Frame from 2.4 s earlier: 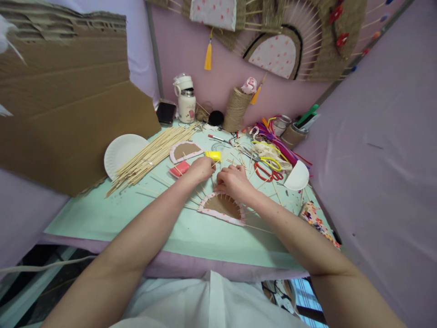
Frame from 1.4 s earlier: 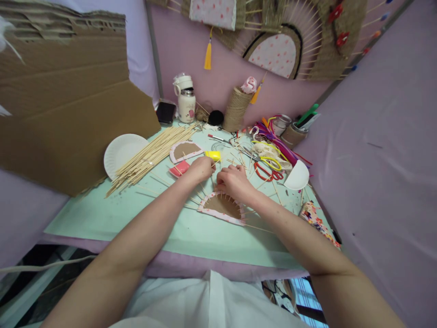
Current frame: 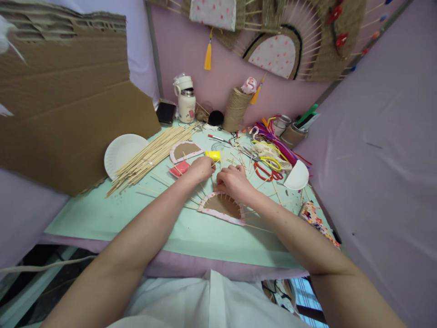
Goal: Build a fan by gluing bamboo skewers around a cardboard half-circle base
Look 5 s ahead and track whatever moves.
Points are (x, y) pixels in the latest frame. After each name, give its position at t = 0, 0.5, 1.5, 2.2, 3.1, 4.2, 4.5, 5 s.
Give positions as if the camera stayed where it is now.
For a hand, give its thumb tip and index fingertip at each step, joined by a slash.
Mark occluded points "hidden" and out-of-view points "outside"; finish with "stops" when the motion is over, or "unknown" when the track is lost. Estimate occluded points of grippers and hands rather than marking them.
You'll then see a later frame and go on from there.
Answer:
short bamboo skewer: (214, 164) (214, 164) (199, 118) hidden hidden hidden hidden (220, 178)
left hand: (211, 172)/(214, 172) (211, 170)/(214, 171) (207, 155)/(195, 134) (211, 178)/(207, 180) (210, 180)/(207, 180) (209, 180)/(207, 181) (211, 179)/(207, 180) (221, 170)/(218, 175)
right hand: (216, 186)/(220, 186) (216, 186)/(221, 186) (218, 184)/(221, 187) (215, 186)/(221, 186) (216, 186)/(221, 186) (216, 186)/(221, 187) (216, 186)/(222, 187) (225, 184)/(230, 188)

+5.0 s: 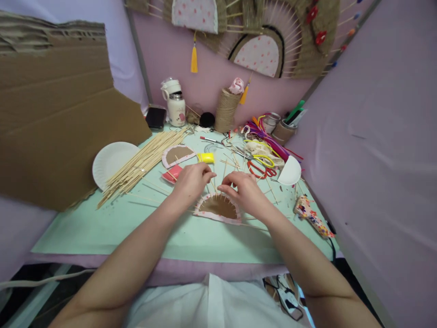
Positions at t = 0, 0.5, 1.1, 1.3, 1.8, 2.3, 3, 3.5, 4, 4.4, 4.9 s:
floral hot glue gun: (311, 215) (311, 215) (311, 209) (309, 210) (322, 209) (299, 203) (252, 192) (241, 191) (225, 193) (223, 194) (220, 194)
short bamboo skewer: (214, 180) (220, 182) (190, 160) (182, 162) (181, 164) (180, 163) (177, 164) (186, 158) (179, 156) stops
left hand: (214, 173)/(211, 178) (221, 169)/(212, 158) (197, 153)/(191, 156) (185, 149)/(180, 154) (185, 153)/(180, 157) (182, 153)/(182, 160) (178, 149)/(176, 159) (187, 147)/(185, 154) (183, 156)/(180, 156) (180, 154)/(177, 155) (180, 155)/(176, 156)
right hand: (219, 186)/(224, 190) (224, 198)/(227, 205) (310, 213)/(312, 208) (305, 217)/(312, 207) (322, 215)/(323, 207) unknown

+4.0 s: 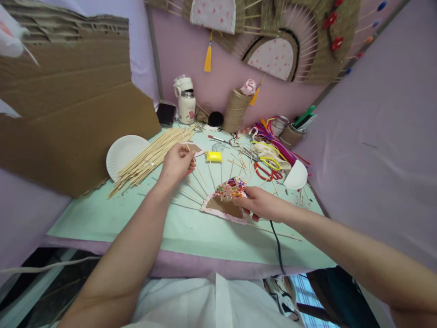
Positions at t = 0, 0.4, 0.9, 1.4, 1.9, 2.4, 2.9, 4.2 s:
floral hot glue gun: (234, 191) (232, 192) (229, 192) (230, 193) (232, 193) (336, 201) (313, 212) (323, 218)
short bamboo skewer: (190, 152) (188, 152) (188, 152) (188, 152) (188, 152) (193, 152) (205, 160) (209, 178)
left hand: (194, 152)/(191, 152) (191, 151)/(188, 151) (191, 152)/(187, 151) (190, 152)/(188, 152) (190, 152)/(187, 151) (198, 153)/(192, 150) (209, 162)/(206, 149) (204, 166)/(203, 155)
right hand: (230, 200)/(241, 206) (229, 200)/(240, 207) (229, 199)/(239, 206) (229, 202)/(242, 207) (231, 204)/(245, 208) (320, 209)/(324, 216) (315, 218)/(318, 209) (226, 212)/(224, 205)

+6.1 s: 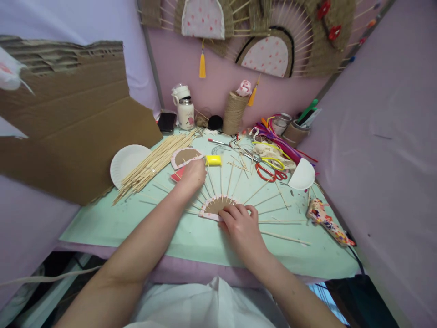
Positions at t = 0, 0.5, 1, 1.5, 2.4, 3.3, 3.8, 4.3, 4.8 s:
right hand: (222, 218)/(220, 216) (221, 216)/(219, 216) (222, 216)/(219, 216) (225, 217)/(219, 213) (211, 177)/(214, 180) (214, 177)/(216, 180) (226, 167)/(231, 173) (218, 177)/(222, 171) (214, 177)/(211, 171)

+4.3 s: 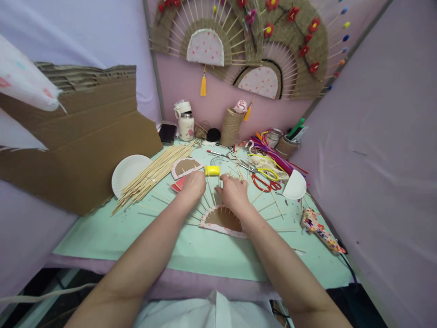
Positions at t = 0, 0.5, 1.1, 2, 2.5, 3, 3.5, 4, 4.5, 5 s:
right hand: (217, 187)/(220, 181) (214, 187)/(211, 181) (213, 191)/(211, 191) (214, 196)/(210, 192) stops

